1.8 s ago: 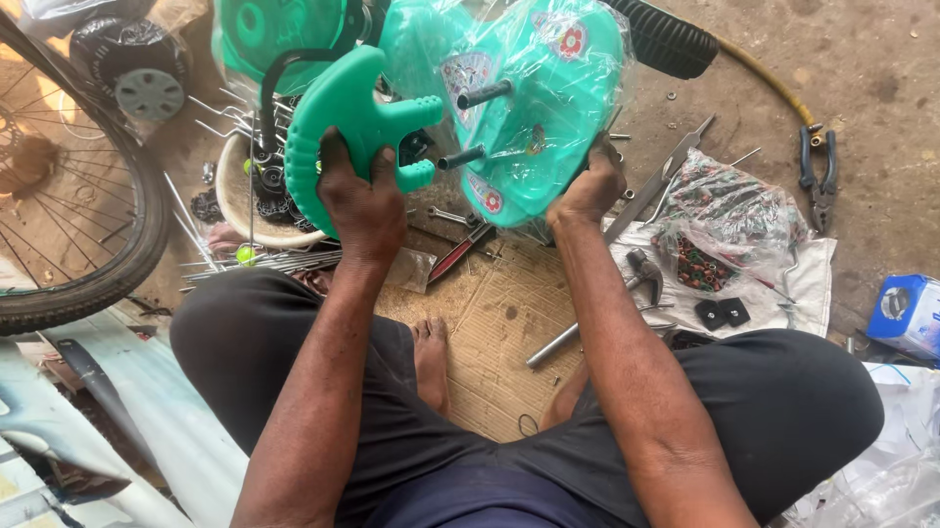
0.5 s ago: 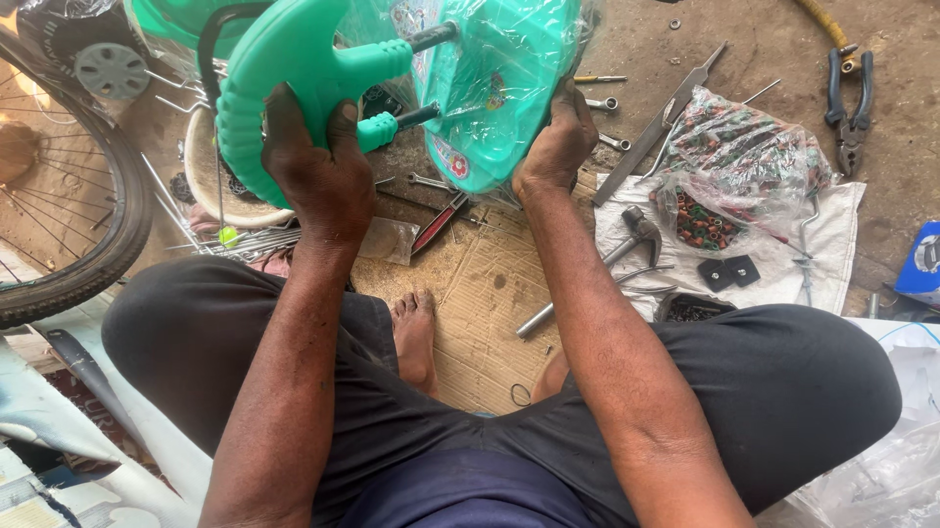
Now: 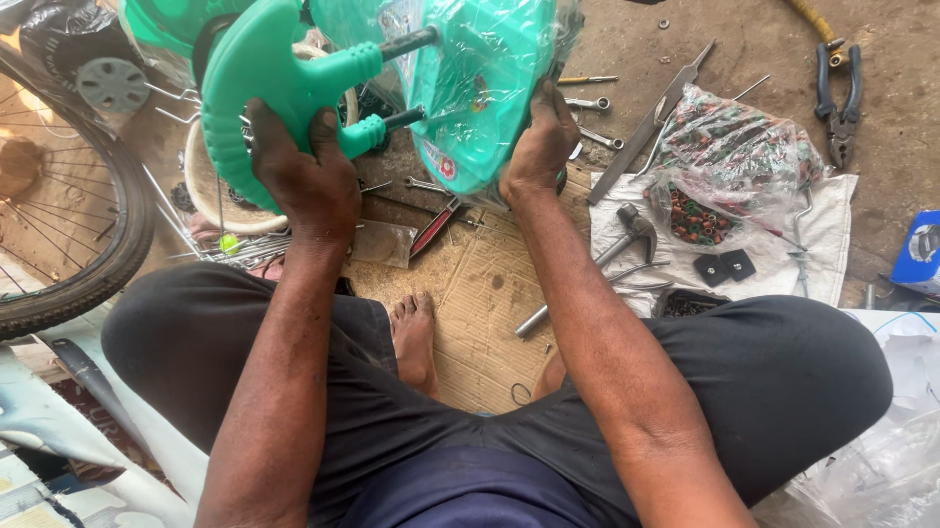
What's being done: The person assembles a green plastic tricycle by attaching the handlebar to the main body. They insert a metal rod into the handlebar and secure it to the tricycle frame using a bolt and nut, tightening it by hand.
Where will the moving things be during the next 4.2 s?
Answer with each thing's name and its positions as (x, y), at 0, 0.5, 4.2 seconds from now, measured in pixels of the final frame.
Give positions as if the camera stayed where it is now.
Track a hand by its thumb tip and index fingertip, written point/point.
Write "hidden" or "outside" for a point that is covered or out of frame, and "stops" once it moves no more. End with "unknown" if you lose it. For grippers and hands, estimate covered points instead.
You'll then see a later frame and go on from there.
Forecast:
green plastic backrest with two prongs: (272, 95) (181, 75) (165, 87)
green tricycle with plastic-wrapped seat: (482, 81) (417, 80) (363, 110)
left hand: (325, 104)/(282, 91) (237, 77)/(171, 42) (230, 64)/(212, 46)
right hand: (547, 84)/(528, 74) (476, 77)/(460, 66) (421, 95)/(408, 110)

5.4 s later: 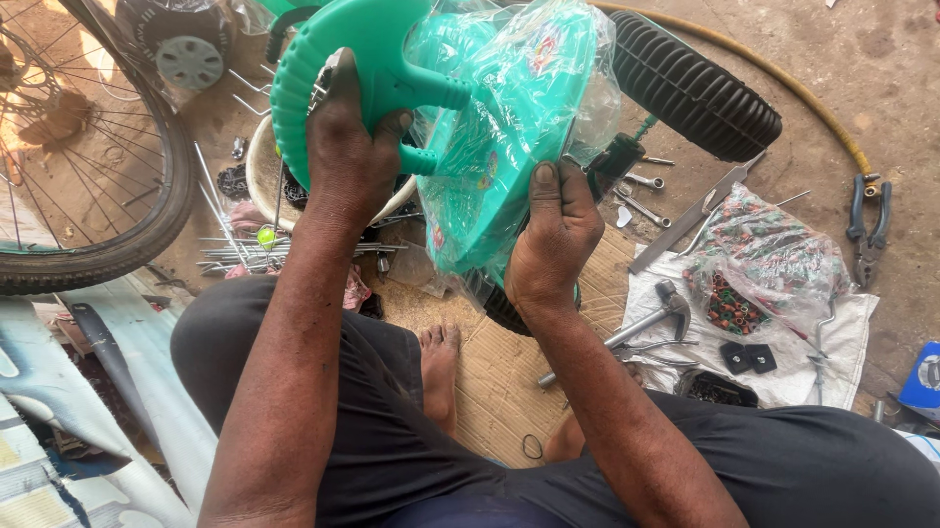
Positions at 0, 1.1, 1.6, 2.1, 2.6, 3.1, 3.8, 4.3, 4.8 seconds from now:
green plastic backrest with two prongs: (352, 81) (355, 77) (424, 89) (382, 101) (345, 109) (376, 117) (412, 109) (480, 120) (472, 120)
green tricycle with plastic-wrapped seat: (507, 125) (512, 136) (547, 139) (524, 165) (503, 173) (554, 161) (552, 161) (589, 170) (600, 168)
left hand: (401, 114)/(361, 45) (405, 93)/(367, 60) (456, 119)/(431, 82) (453, 121)/(433, 97) (415, 105)/(409, 109) (472, 120)/(453, 107) (479, 124)/(465, 110) (512, 149)/(514, 124) (524, 138)/(508, 109)
right hand: (543, 168)/(530, 167) (586, 184)/(568, 179) (653, 156)/(633, 141) (674, 177)/(663, 170) (605, 150)/(585, 148) (494, 130)/(490, 115) (506, 126)/(491, 119) (552, 126)/(532, 120) (554, 144)/(547, 127)

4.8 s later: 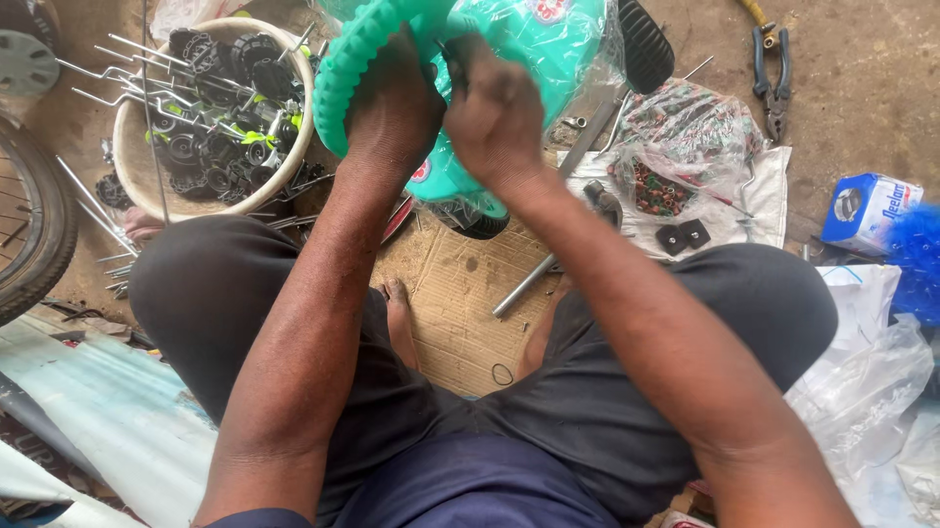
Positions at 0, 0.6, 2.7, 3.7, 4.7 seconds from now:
green plastic backrest with two prongs: (367, 59) (374, 60) hidden (234, 20) outside
green tricycle with plastic-wrapped seat: (514, 81) (515, 103) (406, 102) (489, 62) (717, 100)
right hand: (460, 62)/(447, 45) (482, 66)/(473, 60) (538, 46)/(532, 52) (617, 33)/(604, 45) (868, 172)/(841, 177)

